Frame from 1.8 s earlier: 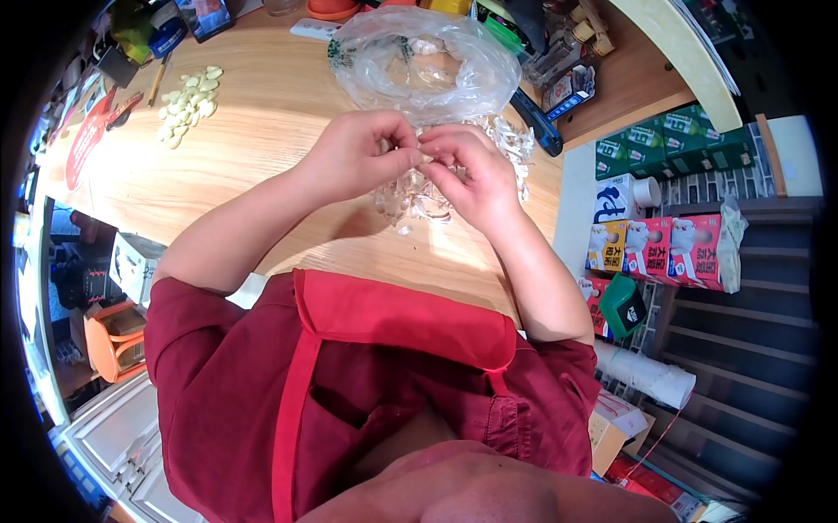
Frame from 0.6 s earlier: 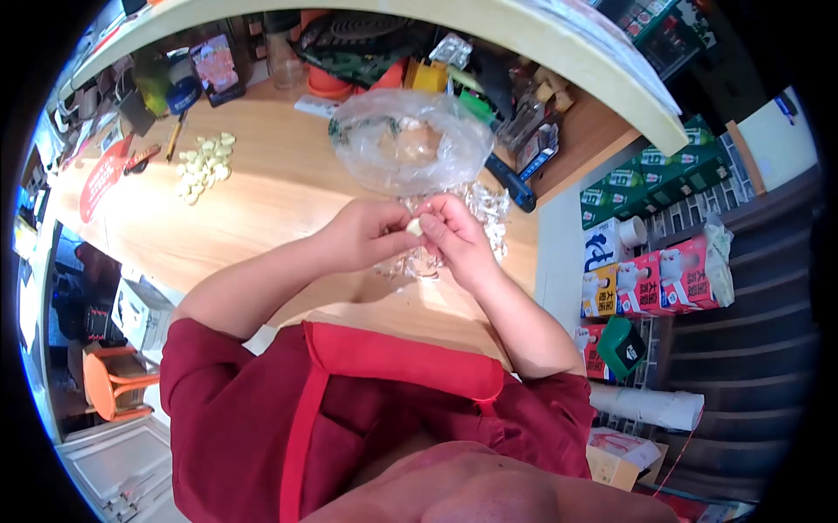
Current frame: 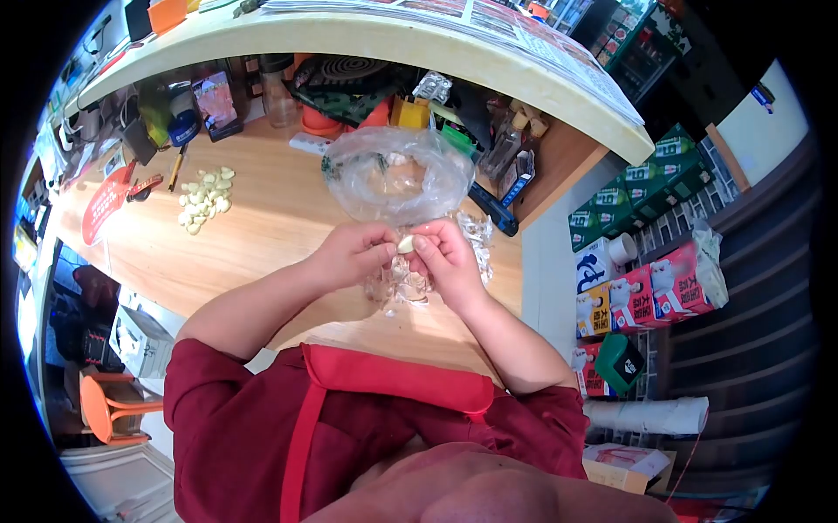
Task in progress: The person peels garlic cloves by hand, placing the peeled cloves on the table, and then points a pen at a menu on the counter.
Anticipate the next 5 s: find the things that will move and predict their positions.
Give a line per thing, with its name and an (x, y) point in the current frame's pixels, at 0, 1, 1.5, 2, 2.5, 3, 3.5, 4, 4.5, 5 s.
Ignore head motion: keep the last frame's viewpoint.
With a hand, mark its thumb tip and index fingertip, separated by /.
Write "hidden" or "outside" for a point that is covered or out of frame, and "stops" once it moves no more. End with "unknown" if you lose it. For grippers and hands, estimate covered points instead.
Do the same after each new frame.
plump garlic clove: hidden hidden hidden (371, 221) (395, 235) (404, 245) (431, 213) (426, 234) stops
left hand: (395, 256)/(397, 255) (382, 242)/(381, 235) (378, 235)/(377, 231) (383, 234)/(393, 212) (391, 248)/(402, 225) (389, 251)/(393, 237) (386, 239)/(390, 224) (382, 247)/(390, 233) (289, 170)/(294, 148) (204, 105)/(198, 68)
right hand: (418, 239)/(415, 234) (408, 243)/(408, 231) (420, 238)/(410, 228) (424, 237)/(425, 218) (406, 248)/(404, 232) (401, 260)/(401, 241) (432, 221)/(428, 204) (421, 241)/(423, 217) (418, 239)/(417, 225) (418, 241)/(415, 225)

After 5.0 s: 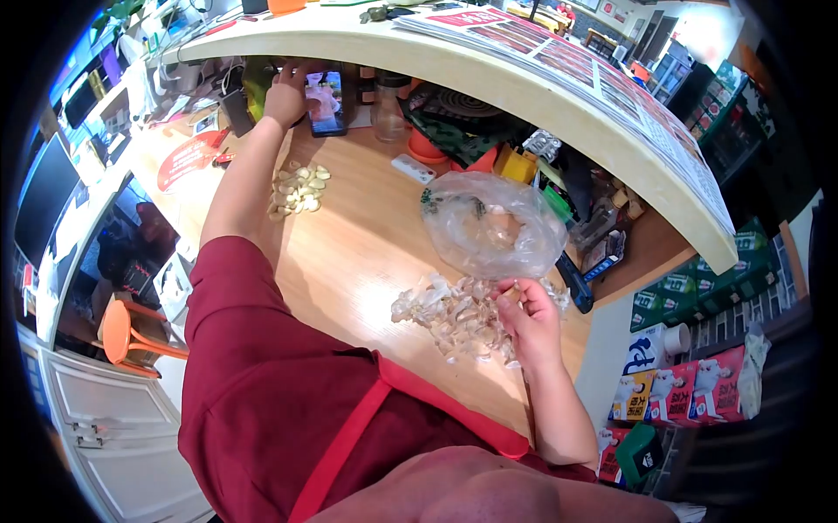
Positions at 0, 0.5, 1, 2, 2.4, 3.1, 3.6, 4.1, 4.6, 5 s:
plump garlic clove: (512, 295) (509, 295) (490, 295) (472, 312) (465, 316) (505, 286) (469, 305) (463, 311) stops
left hand: (312, 99)/(313, 61) (316, 82)/(319, 67) (372, 126)/(366, 107) (460, 310)/(463, 309) (452, 315)/(456, 310) (453, 306)/(452, 304) (457, 302)/(465, 291) (449, 307)/(459, 303) (452, 306)/(456, 303) (448, 302)/(452, 299)
right hand: (501, 301)/(503, 285) (499, 302)/(500, 287) (498, 302)/(487, 289) (477, 320)/(478, 302) (471, 325)/(474, 308) (516, 291)/(508, 277) (476, 310)/(481, 298) (461, 324)/(479, 305) stops

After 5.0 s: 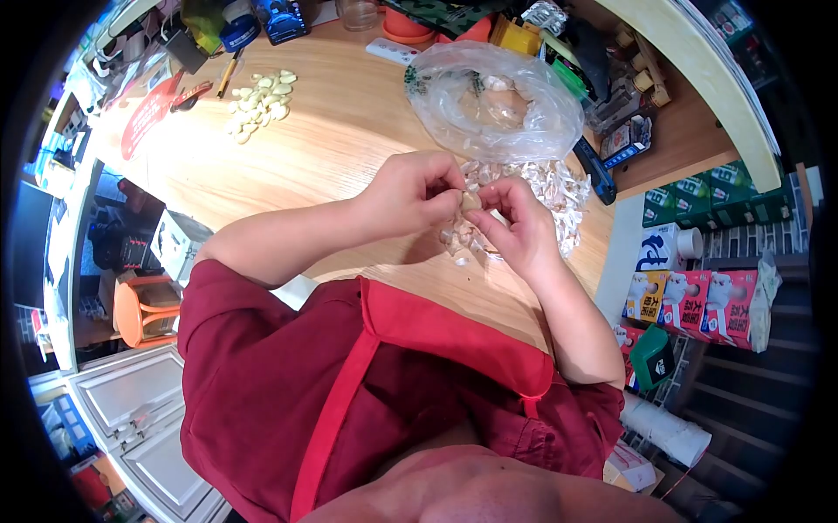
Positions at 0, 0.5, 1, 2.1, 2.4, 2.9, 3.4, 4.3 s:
plump garlic clove: (470, 203) (469, 206) (466, 211) (486, 205) (482, 214) (479, 229) (478, 232) (480, 206)
left hand: (450, 195)/(455, 190) (458, 205)/(457, 196) (449, 203)/(456, 198) (468, 217)/(467, 205) (474, 224)/(465, 233) (473, 238)/(468, 246) (473, 248)/(473, 251) (460, 203)/(458, 209)
right hand: (470, 217)/(486, 194) (473, 219)/(482, 199) (470, 223)/(478, 208) (487, 209)/(491, 192) (483, 221)/(487, 205) (475, 240)/(480, 221) (488, 241)/(489, 226) (481, 218)/(494, 206)

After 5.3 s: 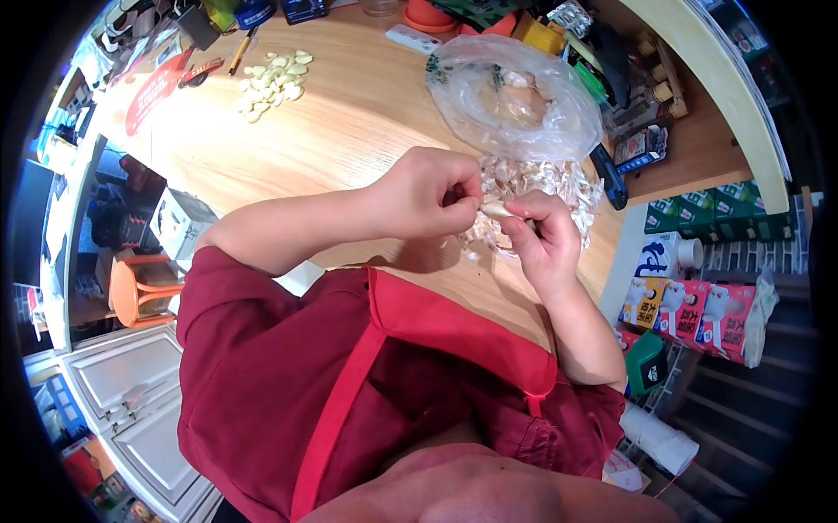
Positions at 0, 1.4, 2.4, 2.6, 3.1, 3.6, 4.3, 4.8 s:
plump garlic clove: (496, 209) (497, 204) (490, 211) (501, 207) (501, 204) (499, 202) (502, 189) (511, 183)
left hand: (470, 205)/(465, 203) (481, 207)/(475, 200) (467, 201)/(462, 201) (480, 197)/(478, 197) (486, 209)/(480, 197) (488, 206)/(479, 198) (487, 190)/(481, 181) (488, 209)/(484, 203)
right hand: (499, 221)/(512, 208) (505, 204)/(513, 199) (496, 211)/(503, 203) (513, 206)/(517, 199) (508, 205)/(515, 198) (506, 203)/(513, 198) (516, 188)/(512, 184) (527, 184)/(521, 182)

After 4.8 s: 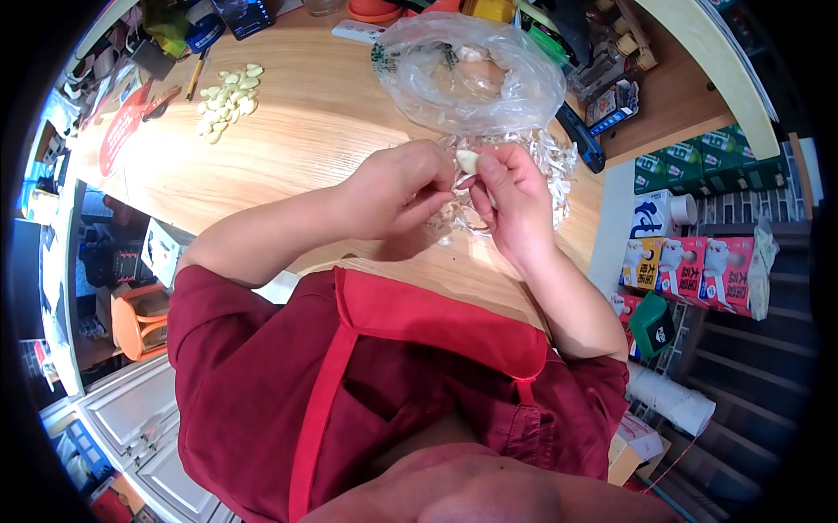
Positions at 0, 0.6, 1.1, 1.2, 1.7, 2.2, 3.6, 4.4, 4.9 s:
slim pale garlic clove: (465, 182) (478, 187) (488, 192) (488, 192) (486, 192) (488, 192) hidden hidden hidden
plump garlic clove: (467, 161) (450, 174) stops
left hand: (446, 192)/(440, 186) (435, 181)/(445, 161) (432, 182)/(441, 167) (433, 181)/(442, 166) (432, 185)/(438, 171) (431, 184)/(439, 171) (433, 184)/(438, 171) (421, 189)/(431, 177) (423, 166)/(428, 152)
right hand: (484, 159)/(479, 158) (457, 178)/(466, 175) (449, 185)/(464, 176) (449, 186)/(465, 177) (448, 188)/(465, 181) (451, 186)/(464, 179) (466, 168)/(470, 175) (458, 174)/(467, 179) (460, 177)/(469, 174)

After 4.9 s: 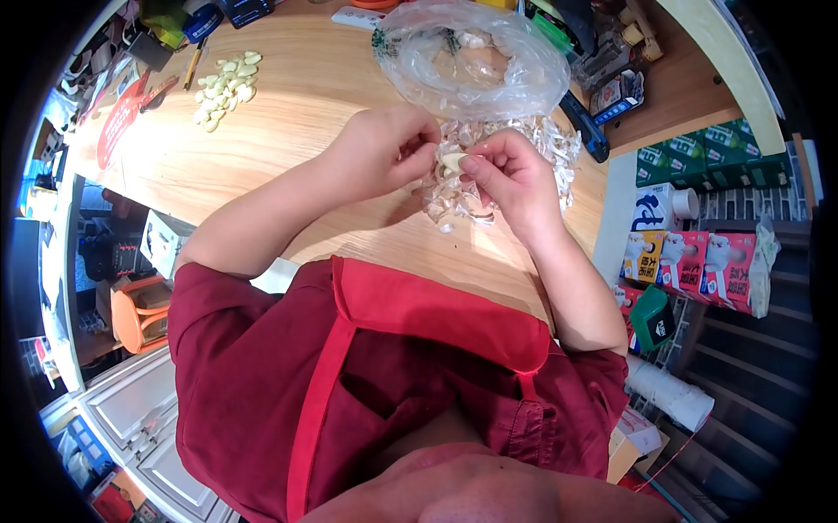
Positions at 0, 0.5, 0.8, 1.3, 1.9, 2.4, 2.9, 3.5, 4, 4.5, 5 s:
plump garlic clove: (453, 162) (456, 164) (454, 166) (451, 161) (456, 159) (461, 151) (456, 162) (456, 160) (479, 138) (500, 128) (506, 133)
left hand: (424, 151)/(430, 136) (434, 169)/(439, 153) (432, 160)/(433, 152) (431, 152)/(433, 147) (430, 146)/(438, 136) (447, 159)/(441, 161) (443, 174)/(434, 169) (444, 188)/(432, 185) (427, 172)/(417, 174) (437, 186)/(437, 177) (437, 187)/(460, 178)
right hand: (462, 163)/(471, 160) (455, 175)/(468, 162) (453, 176)/(465, 162) (455, 175)/(465, 159) (464, 174)/(473, 160) (469, 167)/(475, 144) (458, 174)/(457, 151) (453, 179)/(455, 140) (477, 155)/(477, 120) (514, 137)/(500, 112) (519, 150)/(499, 118)

